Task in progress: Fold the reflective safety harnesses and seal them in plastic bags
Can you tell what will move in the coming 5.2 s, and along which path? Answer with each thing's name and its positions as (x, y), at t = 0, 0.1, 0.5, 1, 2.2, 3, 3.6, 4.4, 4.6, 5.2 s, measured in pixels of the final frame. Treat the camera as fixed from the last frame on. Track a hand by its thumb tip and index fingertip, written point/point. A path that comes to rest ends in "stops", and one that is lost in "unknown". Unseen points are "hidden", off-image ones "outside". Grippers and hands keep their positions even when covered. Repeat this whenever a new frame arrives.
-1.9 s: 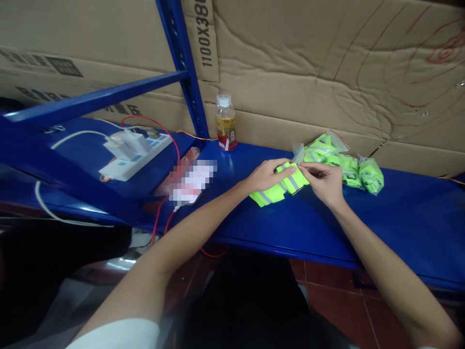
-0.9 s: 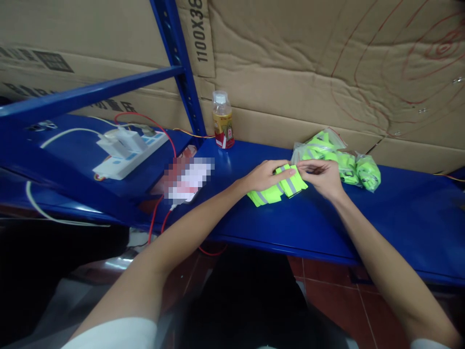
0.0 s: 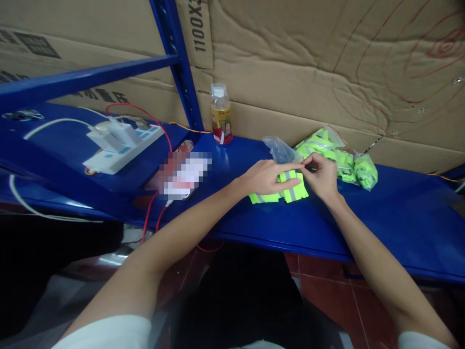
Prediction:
neon yellow reflective harness: (280, 188) (280, 187) (278, 180) (278, 175) (275, 168) (290, 167) (288, 166) (290, 158) stops
clear plastic zip bag: (282, 151) (283, 149) (291, 147) (294, 145) (295, 139) (319, 126) (305, 138) (291, 149) (287, 154) (285, 158)
left hand: (300, 181)/(302, 166) (298, 179)/(299, 161) (294, 171)/(287, 155) (294, 166)/(280, 156) (283, 148)/(273, 162) (290, 169)/(290, 155) (288, 182)/(288, 160) (280, 152)/(281, 154) (283, 158)/(279, 157) (283, 159)/(274, 166)
right hand: (296, 164)/(302, 168) (297, 163)/(303, 166) (301, 161)/(302, 154) (299, 161)/(296, 153) (295, 157)/(301, 151) (298, 160)/(296, 158) (289, 165)/(294, 153) (283, 175)/(295, 142) (283, 174)/(291, 145) (288, 170)/(293, 147)

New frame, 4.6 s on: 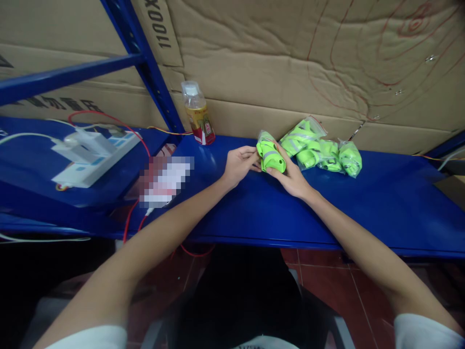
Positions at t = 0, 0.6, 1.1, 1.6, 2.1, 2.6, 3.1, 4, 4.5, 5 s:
neon yellow reflective harness: (271, 156) (272, 156) (275, 153) (271, 153) (269, 151) (272, 155) (272, 151) (268, 179) stops
clear plastic zip bag: (269, 148) (267, 153) (269, 151) (268, 153) (267, 152) (270, 154) (272, 151) (266, 176) stops
left hand: (265, 153)/(262, 152) (265, 154)/(257, 162) (275, 164)/(265, 161) (277, 170)/(270, 169) (276, 171)/(272, 173) (268, 168)/(276, 149) (265, 157)/(263, 149) (262, 146)/(260, 152) (261, 146)/(256, 148) (266, 148)/(262, 154)
right hand: (266, 170)/(272, 139) (271, 165)/(275, 141) (270, 167)/(281, 137) (272, 163)/(282, 150) (275, 162)/(285, 159) (277, 151)/(279, 157) (278, 161)/(278, 151) (276, 152)/(276, 160) (274, 156)/(275, 157) (281, 151)/(280, 153)

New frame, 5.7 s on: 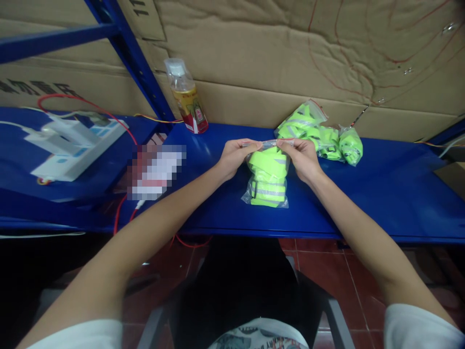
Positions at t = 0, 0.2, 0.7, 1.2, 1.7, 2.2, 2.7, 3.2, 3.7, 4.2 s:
neon yellow reflective harness: (268, 176) (268, 175) (268, 176) (269, 178) (275, 183) (277, 186) (278, 184) (278, 184) (279, 186) (282, 188)
clear plastic zip bag: (267, 174) (267, 172) (268, 174) (269, 175) (274, 181) (276, 183) (277, 182) (276, 182) (278, 183) (280, 185)
left hand: (265, 143)/(261, 147) (266, 143)/(261, 146) (267, 142)/(262, 149) (267, 148)/(263, 151) (268, 151)/(263, 155) (273, 156)/(264, 159) (272, 148)/(259, 162) (271, 149)/(253, 163) stops
right hand: (275, 140)/(275, 144) (273, 141)/(274, 145) (273, 144)/(275, 144) (272, 146)/(272, 146) (270, 145)/(273, 149) (268, 151)/(269, 152) (269, 150)/(272, 151) (268, 152)/(272, 152) (266, 154)/(271, 154) (267, 157)/(272, 155)

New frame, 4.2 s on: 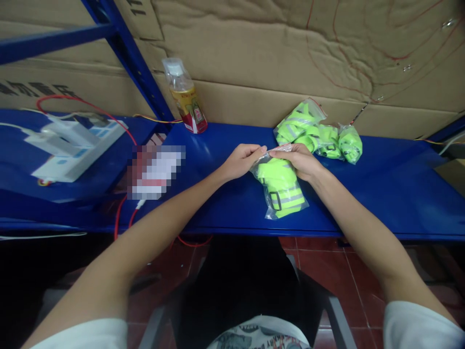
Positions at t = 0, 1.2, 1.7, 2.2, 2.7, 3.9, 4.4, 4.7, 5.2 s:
neon yellow reflective harness: (281, 186) (283, 179) (281, 175) (282, 174) (279, 171) (266, 142) (263, 140) (264, 139) (260, 132)
clear plastic zip bag: (280, 183) (279, 176) (278, 173) (279, 172) (276, 169) (266, 143) (263, 141) (264, 141) (261, 135)
left hand: (272, 148)/(253, 162) (266, 149)/(252, 162) (266, 143)/(255, 161) (264, 143)/(251, 160) (264, 142)/(250, 156) (262, 154)/(259, 149) (260, 162)/(259, 136) (258, 159)/(260, 156) (267, 153)/(265, 155)
right hand: (266, 156)/(271, 154) (265, 165)/(263, 156) (267, 164)/(266, 156) (267, 163)/(274, 160) (267, 160)/(275, 160) (302, 125)/(293, 129) (273, 159)/(280, 133) (271, 158)/(268, 157) (268, 149)/(275, 157)

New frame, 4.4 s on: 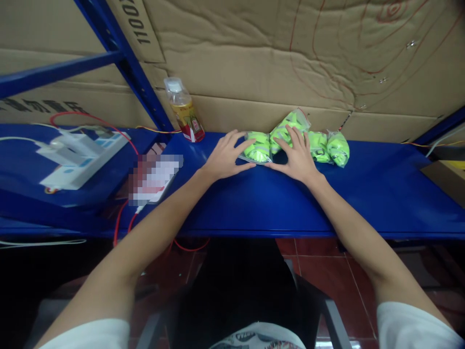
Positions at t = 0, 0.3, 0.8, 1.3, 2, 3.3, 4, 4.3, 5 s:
neon yellow reflective harness: (256, 147) (257, 147) (252, 140) (251, 145) (250, 143) (260, 144) (252, 132) (245, 144) (235, 134)
clear plastic zip bag: (256, 148) (258, 148) (253, 143) (251, 149) (251, 146) (256, 143) (303, 124) (325, 134) (378, 158)
neon yellow reflective harness: (288, 129) (288, 129) (288, 129) (288, 129) (288, 129) (288, 129) (288, 129) (288, 129) (273, 131)
clear plastic zip bag: (290, 127) (290, 127) (290, 127) (290, 127) (290, 127) (290, 127) (290, 127) (290, 127) (273, 127)
left hand: (254, 167)/(253, 143) (253, 165)/(254, 163) (260, 159)/(259, 161) (264, 166)/(263, 166) (265, 165)/(260, 166) (236, 136)/(230, 146) (244, 139)/(240, 137) (246, 145)/(234, 147) (257, 154)/(256, 154)
right hand: (266, 165)/(272, 140) (264, 164)/(262, 163) (259, 155)/(268, 163) (263, 160)/(268, 168) (263, 161)/(265, 168) (283, 138)/(286, 143) (343, 112)/(339, 118) unknown

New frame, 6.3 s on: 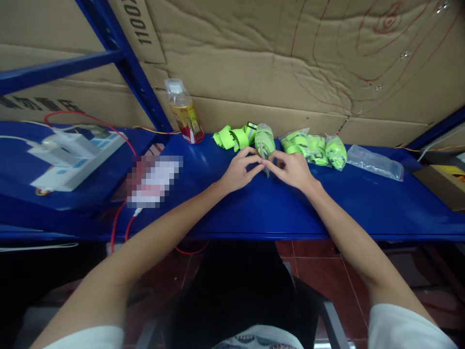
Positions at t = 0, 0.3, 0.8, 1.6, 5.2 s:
neon yellow reflective harness: (264, 142) (269, 142) (269, 145) (275, 134) (257, 158)
clear plastic zip bag: (265, 145) (268, 145) (267, 147) (281, 134) (354, 152)
left hand: (264, 166)/(265, 166) (265, 168)/(264, 168) (251, 159)/(245, 153) (245, 150)/(246, 147) (259, 162)/(267, 152)
right hand: (262, 163)/(270, 167) (266, 164)/(268, 170) (273, 160)/(277, 166) (305, 130)/(299, 135) (335, 156)/(342, 142)

